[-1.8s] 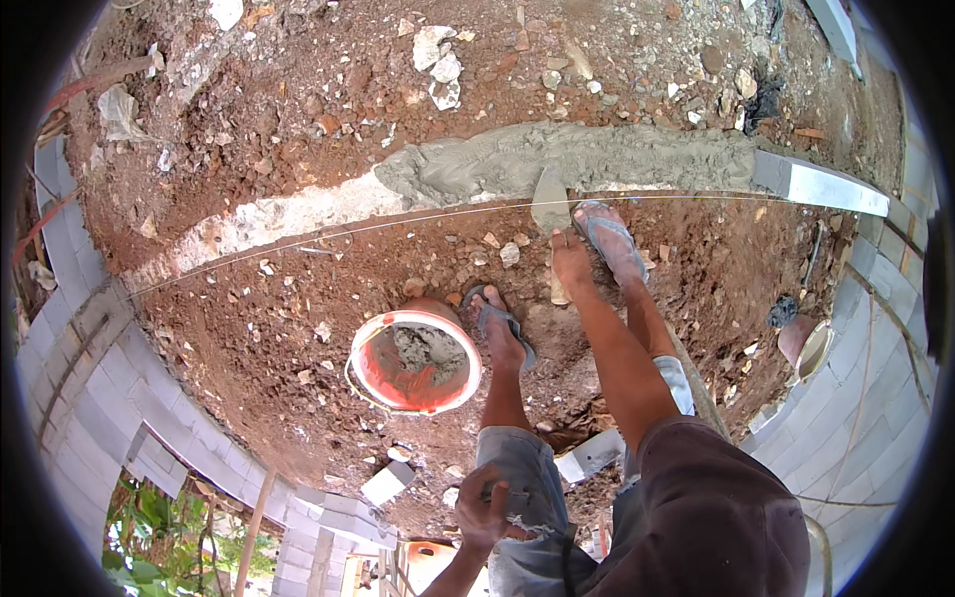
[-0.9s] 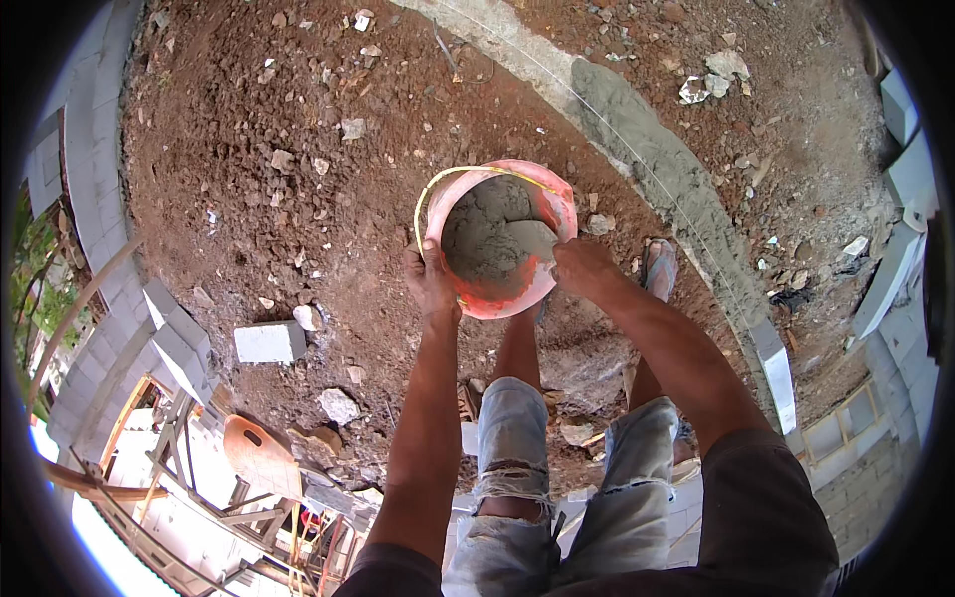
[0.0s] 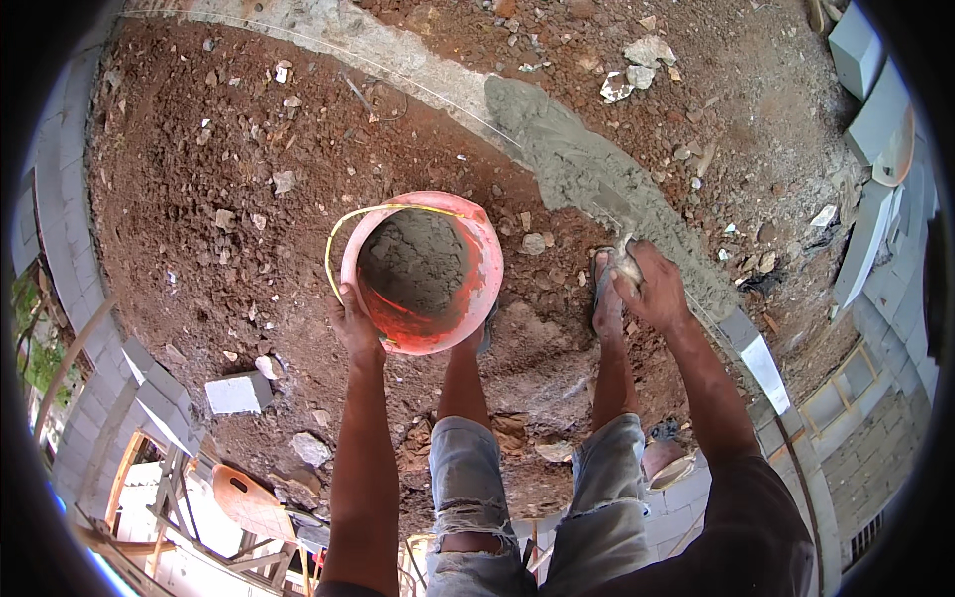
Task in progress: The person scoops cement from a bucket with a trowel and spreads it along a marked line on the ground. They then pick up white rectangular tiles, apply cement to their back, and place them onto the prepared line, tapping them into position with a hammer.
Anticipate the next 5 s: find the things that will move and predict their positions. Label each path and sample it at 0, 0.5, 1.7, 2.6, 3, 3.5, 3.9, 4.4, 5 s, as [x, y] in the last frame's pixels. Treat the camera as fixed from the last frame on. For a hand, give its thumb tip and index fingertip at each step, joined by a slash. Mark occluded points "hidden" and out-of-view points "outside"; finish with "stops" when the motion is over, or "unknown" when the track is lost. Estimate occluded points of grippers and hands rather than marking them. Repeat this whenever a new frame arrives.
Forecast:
steel trowel with wooden handle: [600, 213] [507, 245] [639, 228] [630, 218] [584, 257] [411, 279] [416, 293] stops
orange bucket with yellow handle: [421, 272] [432, 269] [428, 268] [422, 270] [392, 279] [375, 265] [398, 272] stops
left hand: [341, 285]/[352, 282] [358, 279]/[370, 281] [348, 280]/[349, 269] [342, 281]/[342, 271] [310, 287]/[308, 285] [344, 329]/[328, 314] [570, 326]/[561, 312] [844, 343]/[820, 282] [579, 336]/[580, 321]
right hand: [616, 276]/[623, 247] [538, 288]/[539, 266] [653, 272]/[664, 250] [656, 245]/[664, 247] [618, 313]/[627, 296] [486, 385]/[489, 346] [708, 452]/[708, 447] [659, 516]/[640, 503] [797, 429]/[789, 415]

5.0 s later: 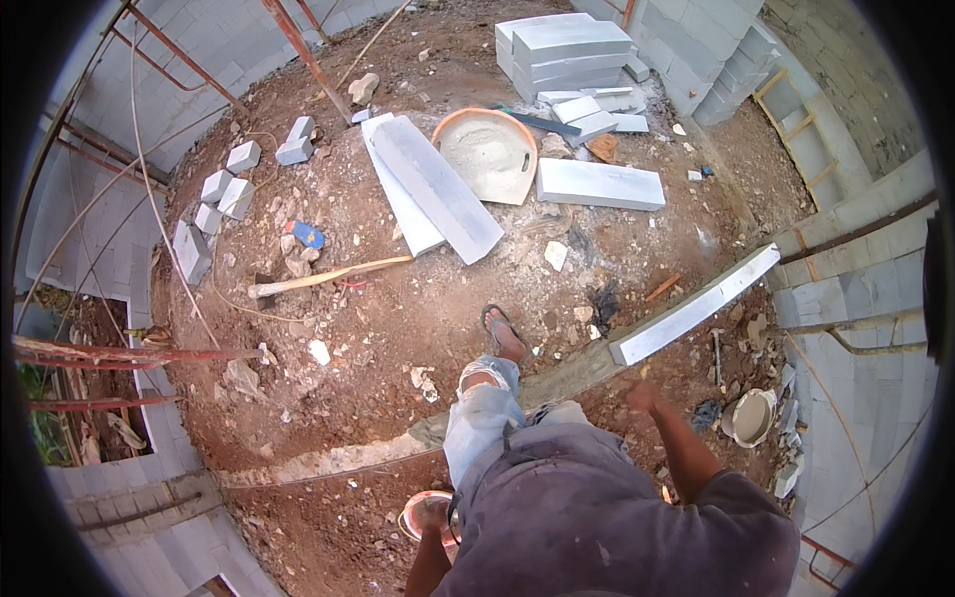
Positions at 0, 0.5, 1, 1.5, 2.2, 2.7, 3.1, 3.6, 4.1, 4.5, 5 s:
long white rectangular block: [600, 184] [600, 184] [600, 184] [600, 184] [592, 226] [615, 177] [603, 165] [615, 185] [564, 240] [521, 252] [558, 217]
left hand: [435, 496]/[436, 492] [416, 324]/[419, 327] [439, 319]/[440, 326] [555, 265]/[549, 269] [617, 254]/[616, 268] [631, 204]/[644, 216] [609, 172]/[624, 171] [589, 189]/[604, 184] [541, 263]/[555, 248] [519, 288]/[529, 275] [563, 246]/[564, 236]
right hand: [618, 393]/[620, 386] [621, 289]/[621, 288] [679, 331]/[676, 326] [665, 199]/[663, 206] [666, 192]/[656, 202] [684, 144]/[679, 169] [621, 124]/[623, 146] [618, 139]/[622, 166] [556, 203]/[573, 226] [519, 220]/[541, 242] [565, 178]/[581, 198]

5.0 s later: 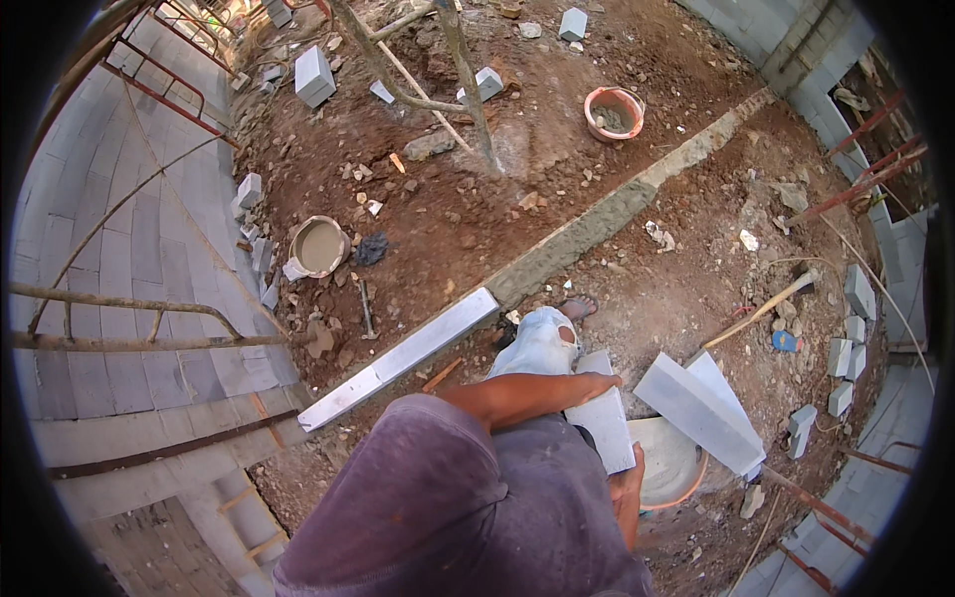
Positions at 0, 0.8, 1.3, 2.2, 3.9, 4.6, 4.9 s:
long white rectangular block: [601, 416] [562, 378] [518, 314] [366, 249] [353, 211] [361, 220] [363, 217]
left hand: [621, 382]/[611, 395] [561, 348]/[561, 365] [484, 266]/[496, 293] [326, 251]/[352, 252] [316, 224]/[307, 230] [288, 258]/[271, 250] [289, 252]/[274, 244]
right hand: [638, 445]/[614, 432] [592, 413]/[567, 401] [515, 303]/[490, 307] [348, 216]/[365, 235] [587, 204]/[594, 212] [601, 125]/[611, 132] [610, 136]/[607, 137]

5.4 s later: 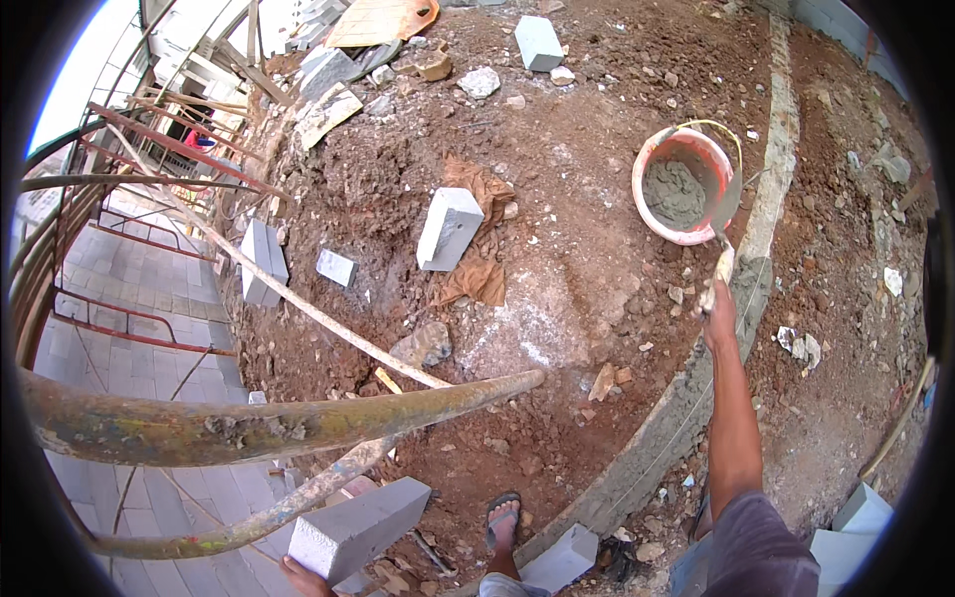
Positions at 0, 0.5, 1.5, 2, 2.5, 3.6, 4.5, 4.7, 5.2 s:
steel trowel with wooden handle: [725, 218] [587, 474] [354, 498] [272, 513] [252, 557] [319, 507] [329, 500] [330, 499] [296, 483]
long white rectangular block: [358, 530] [364, 516] [324, 549] [301, 551] [315, 539] [318, 544] [360, 558] [349, 554] [315, 535]
left hand: [298, 559]/[287, 554] [327, 528]/[324, 528] [329, 572]/[331, 569] [296, 572]/[311, 555] [306, 575]/[315, 548] [345, 583]/[307, 552] outside/[332, 592] outside/[327, 585] [337, 564]/[297, 549]
right hand: [718, 279]/[707, 286] [655, 488]/[660, 476] [390, 490]/[391, 480] [307, 492]/[309, 483] [289, 535]/[279, 524] [357, 487]/[355, 479] [368, 490]/[369, 483] [372, 494]/[372, 486] [350, 489]/[356, 477]

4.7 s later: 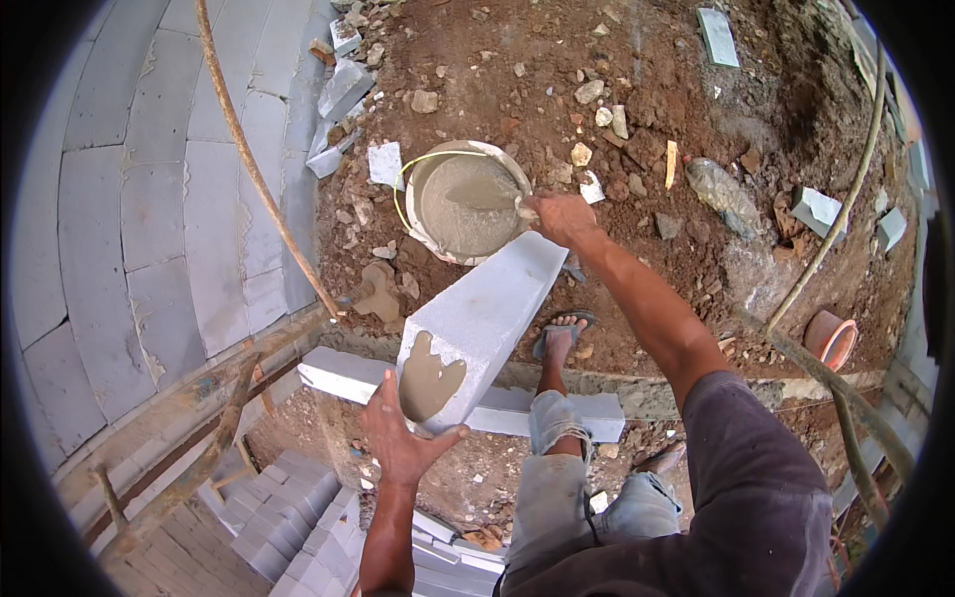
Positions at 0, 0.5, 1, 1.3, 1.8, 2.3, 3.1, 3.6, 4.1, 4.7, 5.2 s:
steel trowel with wooden handle: [495, 196] [597, 190] [654, 328] [632, 351] [640, 356] [661, 371] [576, 290] [586, 270] [492, 204] [575, 283] [614, 266]
long white rectangular block: [475, 325] [539, 312] [562, 327] [562, 310] [577, 307] [635, 327] [535, 296] [504, 319] [495, 326] [496, 323] [496, 314]
left hand: [456, 432]/[384, 373] [542, 387]/[456, 320] [508, 426]/[576, 373] [492, 384]/[556, 400] [499, 310]/[543, 378] [548, 372]/[631, 298] [433, 373]/[405, 282] [418, 397]/[372, 331] [422, 405]/[387, 340] [397, 375]/[364, 339] [383, 371]/[357, 341]
right hand: [531, 225]/[528, 209] [625, 258]/[626, 236] [661, 391]/[664, 370] [637, 408]/[637, 393] [638, 407]/[638, 396] [655, 428]/[659, 411] [612, 344]/[614, 315] [620, 310]/[617, 283] [514, 216]/[513, 210] [612, 314]/[608, 292] [639, 306]/[640, 291]

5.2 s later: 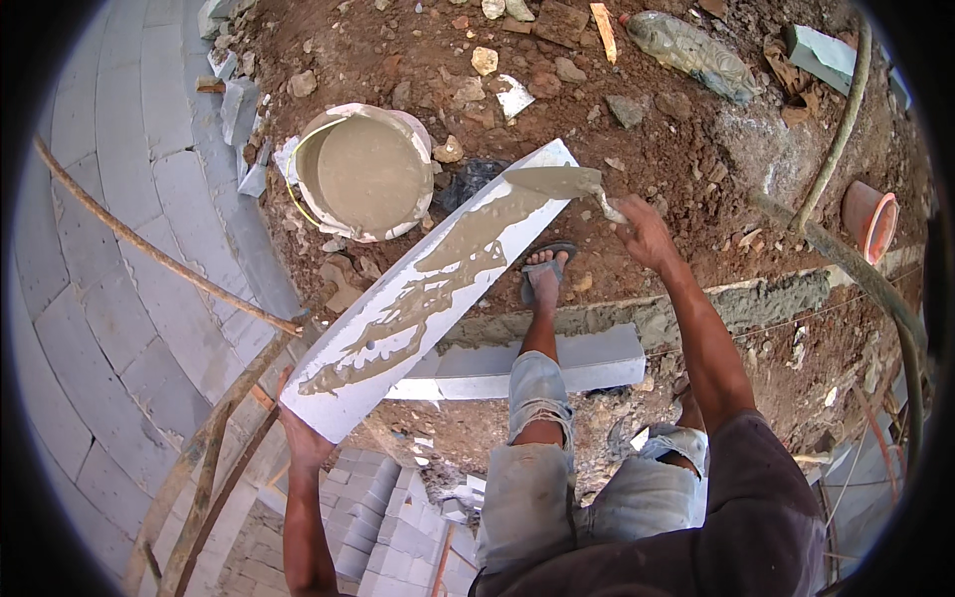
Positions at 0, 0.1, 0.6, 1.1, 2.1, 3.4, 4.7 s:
steel trowel with wooden handle: [570, 184] [585, 170] [511, 324] [411, 537] [590, 193] [373, 165] [388, 260]
long white rectangular block: [430, 291] [424, 295] [439, 304] [444, 309] [439, 294] [457, 354] [549, 211]
left hand: [310, 400]/[295, 367] [299, 399]/[296, 370] [370, 424]/[287, 374] [390, 423]/[295, 361] [376, 423]/[280, 372] [468, 453]/[368, 405] [591, 376]/[458, 272]
right hand: [617, 225]/[614, 205] [618, 212]/[614, 209] [572, 313]/[570, 333] [529, 494]/[527, 483] [609, 202]/[600, 219] [443, 165]/[447, 154] [599, 271]/[597, 249]

